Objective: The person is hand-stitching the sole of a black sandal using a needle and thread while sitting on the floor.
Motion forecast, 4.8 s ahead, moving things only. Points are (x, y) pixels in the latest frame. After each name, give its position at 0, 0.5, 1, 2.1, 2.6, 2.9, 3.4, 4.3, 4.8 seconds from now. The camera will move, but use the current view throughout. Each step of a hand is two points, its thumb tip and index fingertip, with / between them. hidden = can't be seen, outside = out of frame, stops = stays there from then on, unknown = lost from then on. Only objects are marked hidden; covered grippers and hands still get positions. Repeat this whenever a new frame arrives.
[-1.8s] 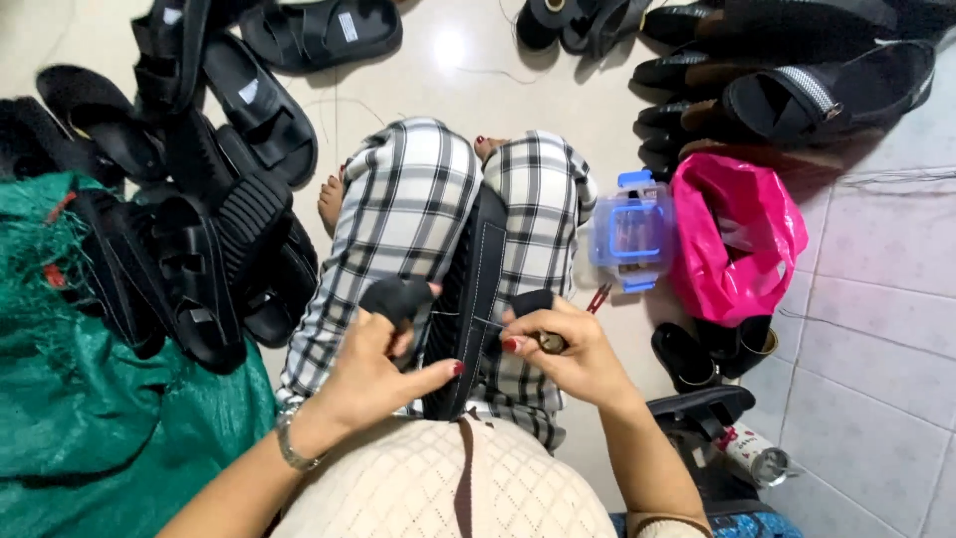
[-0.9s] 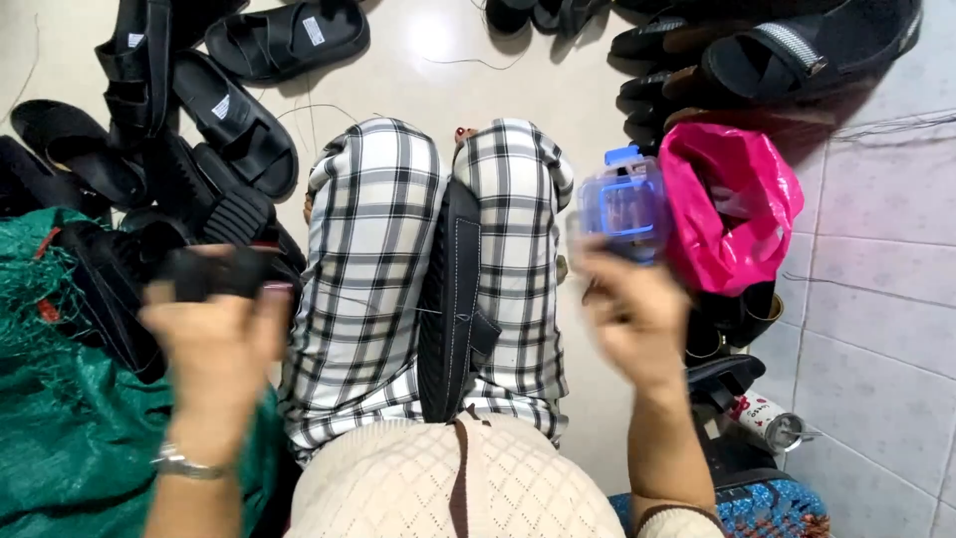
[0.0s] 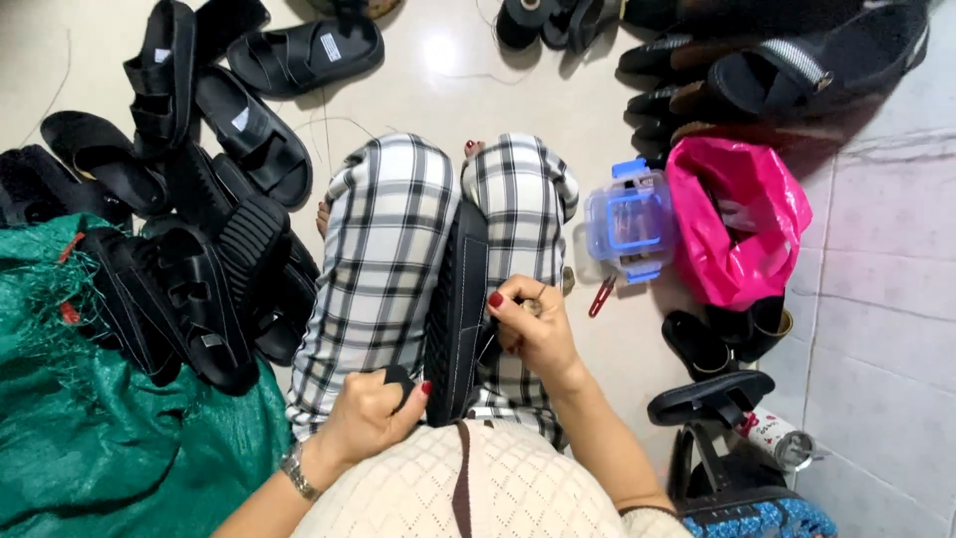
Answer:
black sandal with white stitching: (457, 311) (465, 248) (460, 302) (460, 302) (461, 306) (459, 306) (461, 306) stops
stitching awl with wooden handle: (529, 308) (506, 270) (678, 282) (510, 335) (515, 328) (516, 328) (501, 333) (498, 324) (543, 345)
thin sewing thread: (485, 344) (457, 279) (462, 322) (459, 329) hidden hidden hidden (447, 322) (469, 323)
left hand: (420, 390)/(388, 418) (464, 357)/(435, 322) (248, 309)/(215, 321) (408, 356)/(383, 261) (436, 380)/(448, 253) (443, 385)/(450, 256) (442, 386)/(455, 273) (464, 365)/(450, 343) (454, 366)/(422, 292)
right hand: (498, 303)/(502, 312) (457, 256)/(480, 263) (653, 280)/(689, 241) (517, 358)/(490, 314) (516, 345)/(478, 315) (527, 351)/(477, 314) (508, 356)/(474, 322) (501, 333)/(484, 320) (509, 341)/(500, 329)

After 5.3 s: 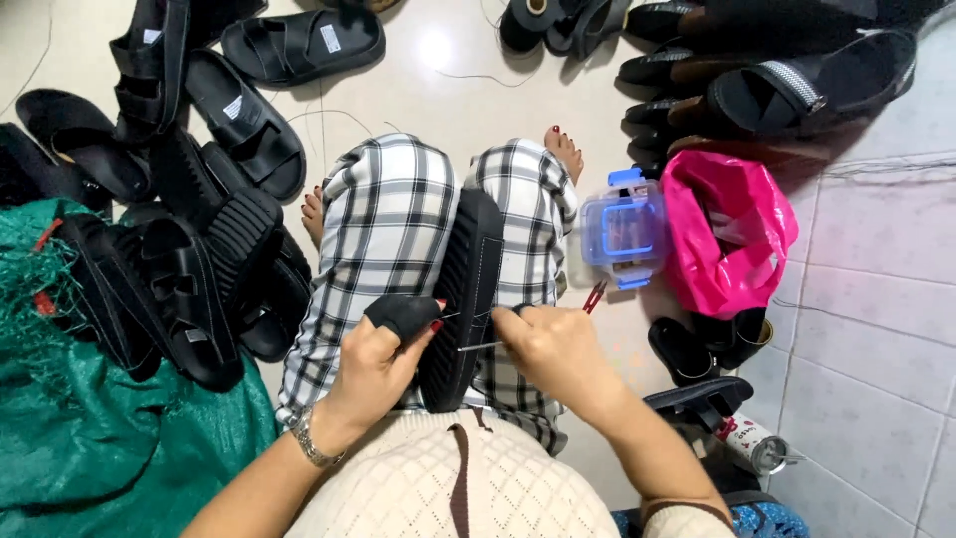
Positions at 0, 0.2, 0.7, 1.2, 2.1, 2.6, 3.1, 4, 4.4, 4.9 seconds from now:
stitching awl with wooden handle: (500, 342) (734, 312) (542, 340) (537, 284) (513, 314) (498, 313) (492, 316) (548, 337) (499, 356) (512, 308)
thin sewing thread: (460, 315) (520, 307) (478, 329) (477, 312) hidden hidden (445, 313) (464, 312) (463, 312) (468, 306)
left hand: (434, 326)/(440, 311) (298, 299)/(293, 285) (425, 384)/(447, 391) (421, 376)/(376, 406) (439, 360)/(453, 243) (448, 362)/(455, 245) (425, 330)/(428, 309) (447, 341)/(422, 265) (430, 326)/(426, 291) (421, 318)/(422, 296)
right hand: (513, 321)/(500, 315) (725, 269)/(730, 255) (504, 345)/(497, 353) (507, 284)/(512, 284) (514, 334)/(477, 300) (489, 331)/(472, 299) (491, 324)/(489, 320) (520, 363)/(520, 365) (515, 336)/(501, 324) (520, 295)/(504, 286)

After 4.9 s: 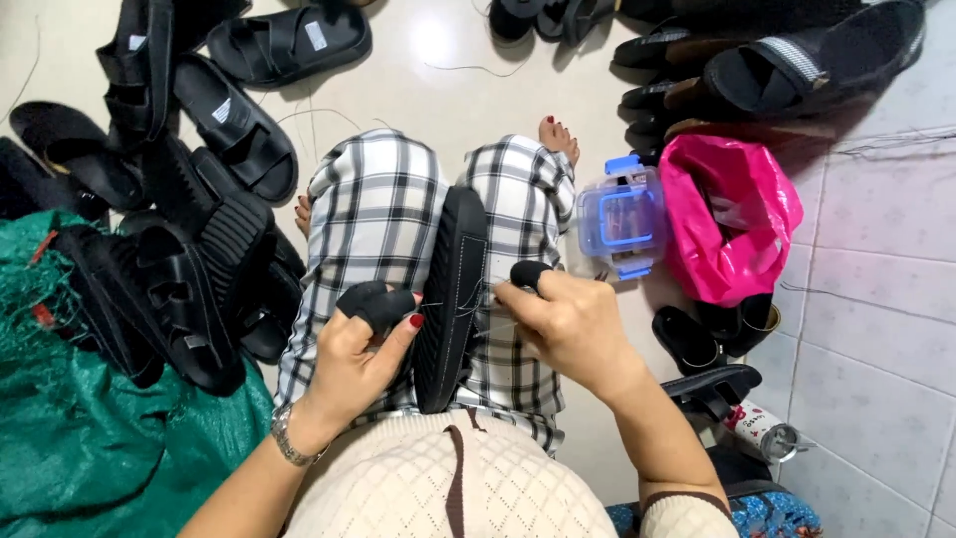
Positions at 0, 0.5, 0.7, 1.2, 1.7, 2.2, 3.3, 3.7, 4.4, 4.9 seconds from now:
stitching awl with wooden handle: (508, 306) (539, 325) (556, 343) (719, 306) (541, 332) (525, 284) (514, 304) (500, 311) (493, 309) (569, 365)
thin sewing thread: (463, 305) (468, 305) (466, 313) (497, 301) (463, 321) (474, 298) hidden hidden (446, 305) (458, 314)
left hand: (416, 319)/(416, 296) (419, 319)/(421, 293) (422, 319)/(423, 295) (264, 289)/(259, 273) (409, 405)/(443, 390) (421, 373)/(392, 403) (433, 355)/(448, 240) (453, 353)/(454, 245) (435, 332)/(434, 314) (435, 344)/(395, 274)
right hand: (516, 293)/(499, 283) (518, 312)/(504, 302) (523, 364)/(521, 365) (704, 253)/(699, 250) (503, 351)/(498, 352) (492, 276)/(490, 283) (520, 325)/(476, 292) (508, 337)/(474, 298) (489, 314)/(482, 304) (528, 366)/(528, 310)

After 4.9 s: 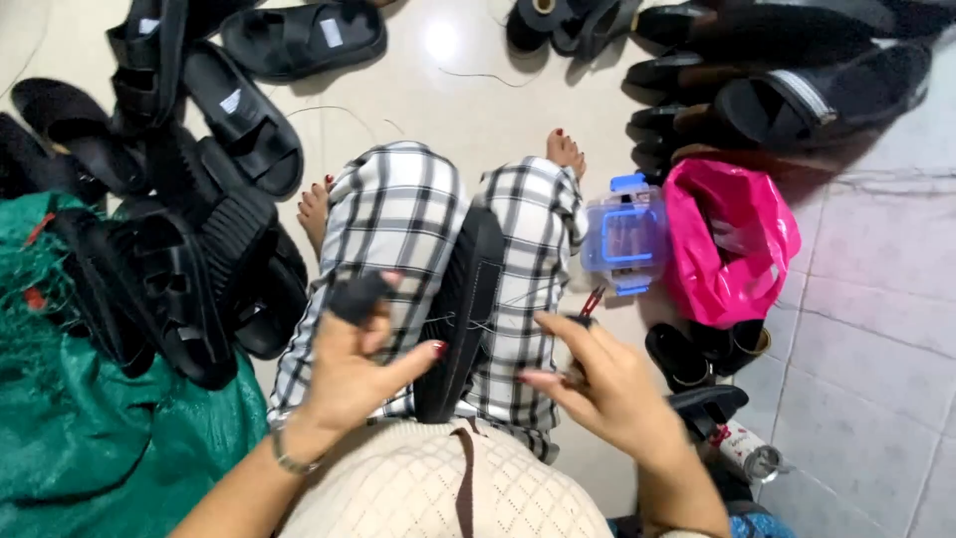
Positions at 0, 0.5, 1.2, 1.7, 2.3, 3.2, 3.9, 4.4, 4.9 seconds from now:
stitching awl with wooden handle: (575, 375) (556, 354) (641, 311) (562, 287) (601, 299) (527, 308) (509, 304) (517, 326) (546, 326)
thin sewing thread: (466, 318) (487, 320) (469, 301) (478, 306) (479, 301) hidden (449, 295) (462, 313) (473, 305)
left hand: (441, 347)/(404, 276) (470, 354)/(454, 283) (271, 284)/(269, 230) (450, 329)/(451, 279) (286, 284)/(240, 319) (450, 352)/(466, 232) (418, 363)/(417, 354) (483, 349)/(433, 335) (466, 345)/(445, 259)
right hand: (534, 374)/(537, 318) (533, 359)/(550, 361) (618, 285)/(611, 258) (535, 288)/(527, 303) (582, 287)/(560, 254) (533, 335)/(489, 290) (501, 311)/(499, 299) (523, 330)/(484, 307) (504, 341)/(508, 343)

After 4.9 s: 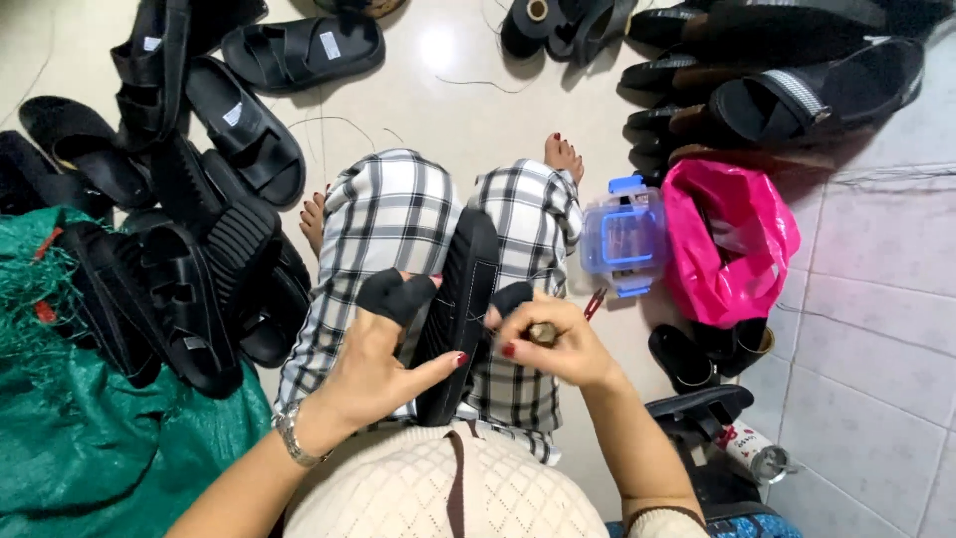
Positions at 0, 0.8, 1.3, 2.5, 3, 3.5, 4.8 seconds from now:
stitching awl with wooden handle: (539, 333) (536, 331) (504, 326) (541, 275) (649, 273) (540, 300) (497, 303)
thin sewing thread: (468, 314) (467, 318) (474, 308) (478, 301) (250, 304) (193, 255) hidden
left hand: (462, 353)/(440, 270) (466, 350)/(451, 282) (437, 317)/(434, 308) (443, 344)/(399, 377) outside (43, 293)/(13, 281) (448, 338)/(433, 275)
right hand: (499, 349)/(502, 351) (495, 355)/(498, 357) (514, 297)/(500, 281) (515, 256)/(518, 268) (622, 268)/(633, 250) (514, 316)/(480, 283) (485, 315)/(480, 290)

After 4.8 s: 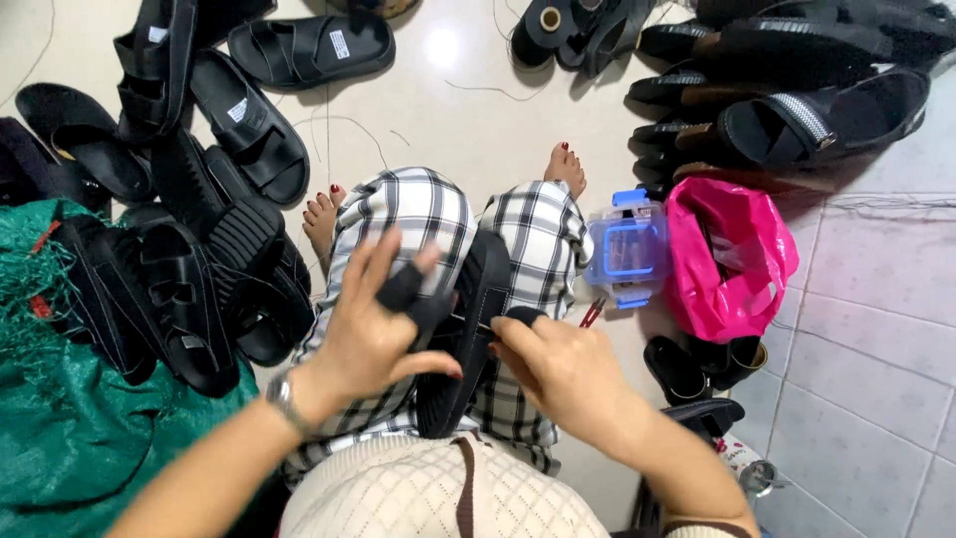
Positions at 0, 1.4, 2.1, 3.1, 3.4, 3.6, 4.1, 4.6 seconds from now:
stitching awl with wooden handle: (515, 336) (546, 343) (695, 343) (623, 345) (645, 290) (683, 287) (586, 343) (634, 273)
thin sewing thread: hidden (483, 332) (471, 322) (491, 330) (517, 316) (504, 319) (491, 331) (487, 321)
left hand: (464, 369)/(450, 302) (474, 364)/(449, 291) (293, 286)/(280, 249) (431, 344)/(450, 302) (446, 348)/(391, 372) (443, 345)/(387, 372) (448, 341)/(392, 369) (350, 387)/(373, 370)
right hand: (502, 347)/(498, 323) (508, 344)/(521, 327) (675, 321)/(673, 288) (600, 359)/(581, 370) (614, 257)/(593, 260) (672, 273)/(695, 223) (553, 352)/(544, 367) (603, 258)/(624, 222)

